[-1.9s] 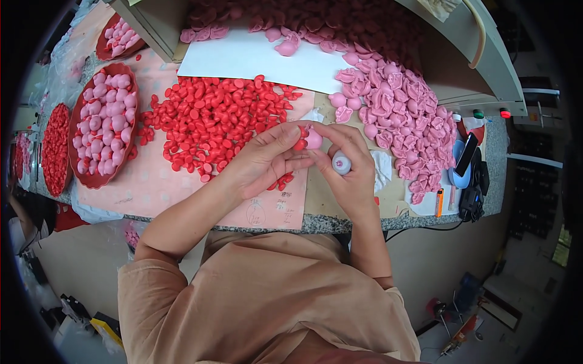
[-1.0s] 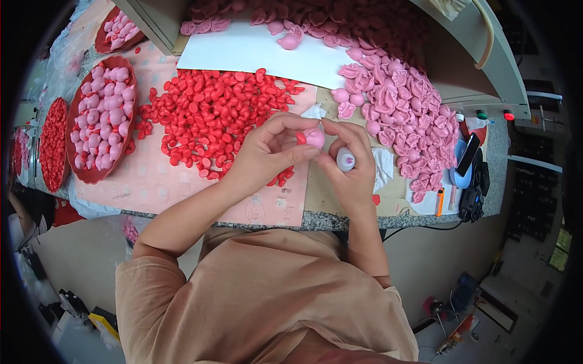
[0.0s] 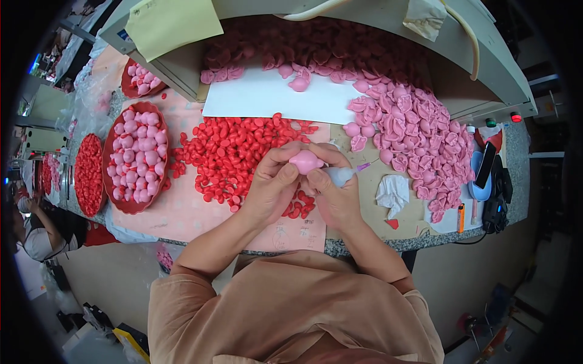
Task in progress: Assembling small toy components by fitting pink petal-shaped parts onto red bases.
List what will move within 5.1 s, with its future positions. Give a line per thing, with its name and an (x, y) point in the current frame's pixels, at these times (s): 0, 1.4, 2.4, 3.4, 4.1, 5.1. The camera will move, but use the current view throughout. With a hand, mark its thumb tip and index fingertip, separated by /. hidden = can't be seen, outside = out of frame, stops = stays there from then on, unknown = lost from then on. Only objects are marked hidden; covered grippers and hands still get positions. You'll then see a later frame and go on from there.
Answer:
round pink toy body with red feet: (305, 162) (306, 165) (303, 165) (307, 148) (310, 158) (308, 149)
left hand: (288, 173)/(294, 152) (286, 173)/(292, 155) (284, 172)/(291, 153) (299, 163)/(292, 139) (307, 174)/(306, 151) (306, 168)/(302, 140)
right hand: (307, 177)/(310, 152) (308, 179)/(309, 153) (314, 175)/(319, 164) (319, 157)/(311, 139) (319, 167)/(307, 146) (320, 157)/(311, 142)

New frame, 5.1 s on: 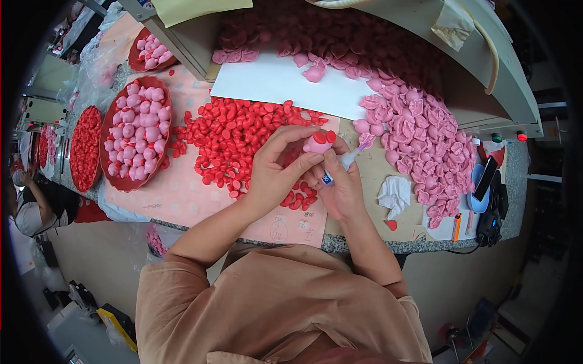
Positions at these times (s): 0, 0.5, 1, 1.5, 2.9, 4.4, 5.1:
round pink toy body with red feet: (320, 142) (321, 146) (317, 149) (309, 150) stops
right hand: (331, 152)/(323, 135) (328, 157)/(319, 136) (322, 160)/(318, 139) (316, 163)/(317, 141) (318, 159)/(323, 142) stops

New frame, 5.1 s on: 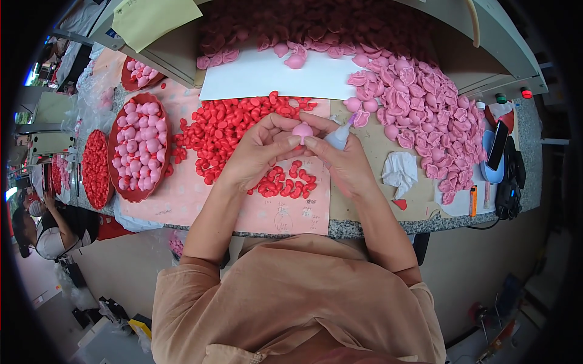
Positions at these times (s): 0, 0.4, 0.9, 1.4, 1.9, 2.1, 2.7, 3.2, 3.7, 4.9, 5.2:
small glue bottle with purple nozzle: (337, 138) (341, 137) (341, 137) (338, 143) (333, 146) (347, 146) (344, 142) (359, 130) (311, 170) (339, 145) (361, 128)
round pink toy body with red feet: (302, 133) (304, 130) (305, 128) (305, 125) (305, 127) (302, 120) hidden hidden hidden hidden hidden
pink petal-shaped shell: (295, 61) (295, 61) (295, 61) (295, 61) (295, 61) (295, 61) (295, 61) (285, 57) (242, 100) (284, 136) (282, 124)
red plastic feet base: hidden hidden hidden hidden hidden hidden hidden hidden hidden (314, 136) (333, 118)
left hand: (294, 137)/(298, 127) (295, 135)/(299, 121) (295, 134)/(300, 118) (293, 131)/(302, 111) (292, 132)/(300, 111) (295, 128)/(299, 110) (188, 108)/(179, 92) (290, 59)/(290, 48) (220, 94)/(245, 79) (301, 128)/(306, 131) (285, 124)/(296, 102)
right hand: (309, 140)/(305, 118) (312, 139)/(306, 115) (311, 138)/(308, 112) (310, 140)/(316, 112) (303, 141)/(309, 119) (320, 134)/(322, 115) (323, 138)/(336, 128) (335, 130)/(343, 123) (304, 169)/(295, 161) (317, 146)/(314, 127) (336, 122)/(329, 109)

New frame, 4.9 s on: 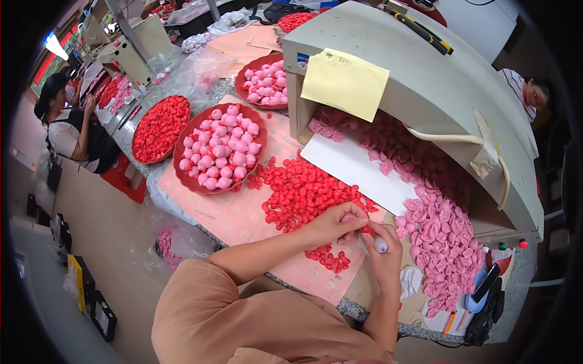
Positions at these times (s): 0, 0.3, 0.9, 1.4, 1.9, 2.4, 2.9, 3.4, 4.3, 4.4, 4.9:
small glue bottle with purple nozzle: (380, 244) (401, 238) (395, 237) (390, 236) (386, 238) (386, 239) (382, 237) (388, 244) (384, 244) (384, 243) (382, 240)
pink petal-shaped shell: (349, 219) (356, 210) (364, 215) (367, 218) (370, 221) (368, 217) (368, 220) (372, 228) (370, 229) (371, 226) (368, 222)
red plastic feet base: (366, 229) (387, 223) (381, 228) (373, 228) (372, 229) (374, 225) (373, 227) (376, 236) (375, 234) (375, 233) (372, 228)
left hand: (364, 220)/(364, 223) (357, 212)/(368, 200) (358, 217)/(366, 206) (364, 223)/(372, 210) (367, 225)/(377, 216) (366, 221)/(377, 214) (363, 224)/(375, 220) (365, 232)/(377, 227) (367, 232)/(379, 227) (368, 229)/(380, 225) (366, 224)/(378, 219)
right hand: (365, 238)/(370, 223) (388, 227)/(386, 216) (381, 233)/(382, 221) (370, 232)/(375, 221) (369, 233)/(367, 225) (371, 230)/(369, 223) (373, 232)/(365, 228) (371, 239)/(370, 230) (367, 236)/(365, 232) (367, 234)/(366, 230) (367, 231)/(364, 226)

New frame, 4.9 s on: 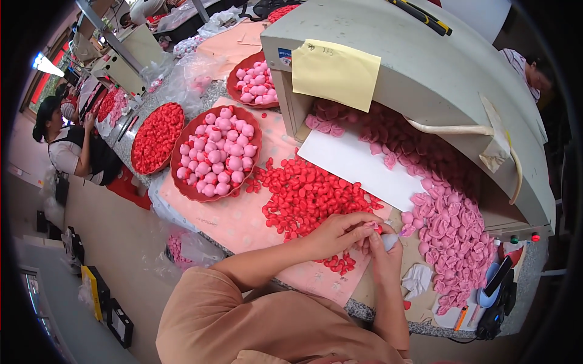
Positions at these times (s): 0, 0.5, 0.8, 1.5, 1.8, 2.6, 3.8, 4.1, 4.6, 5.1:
small glue bottle with purple nozzle: (388, 241) (389, 240) (386, 239) (395, 241) (410, 238) (413, 246) stops
pink petal-shaped shell: (372, 227) (375, 227) (374, 224) (369, 210) (371, 211) (372, 233) (371, 231) stops
red plastic feet base: (378, 229) (379, 231) (376, 228) (368, 219) (365, 215) (365, 227) stops
left hand: (370, 227)/(383, 220) (368, 225)/(380, 225) (368, 221)/(379, 224) (361, 211)/(373, 196) (357, 205)/(373, 199) (362, 217)/(378, 221) (360, 216)/(374, 218) stops
right hand: (372, 233)/(369, 227) (370, 231)/(366, 226) (374, 229)/(365, 225) (379, 237)/(380, 233) (408, 237)/(404, 230) (406, 248)/(418, 240) (398, 245)/(412, 238) stops

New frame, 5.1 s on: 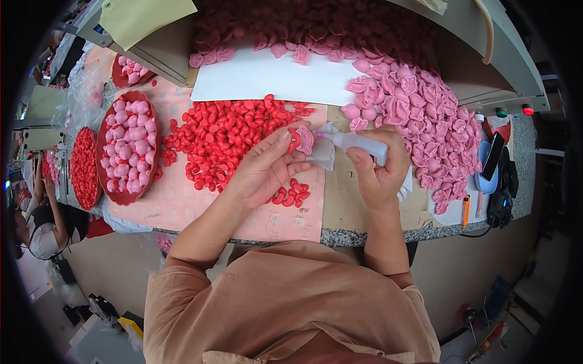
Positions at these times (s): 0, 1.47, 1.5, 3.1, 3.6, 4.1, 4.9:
pink petal-shaped shell: (304, 139) (303, 129) (303, 129) hidden (298, 125) stops
left hand: (282, 133)/(304, 125) (294, 144)/(303, 114) (294, 144)/(303, 114) unknown

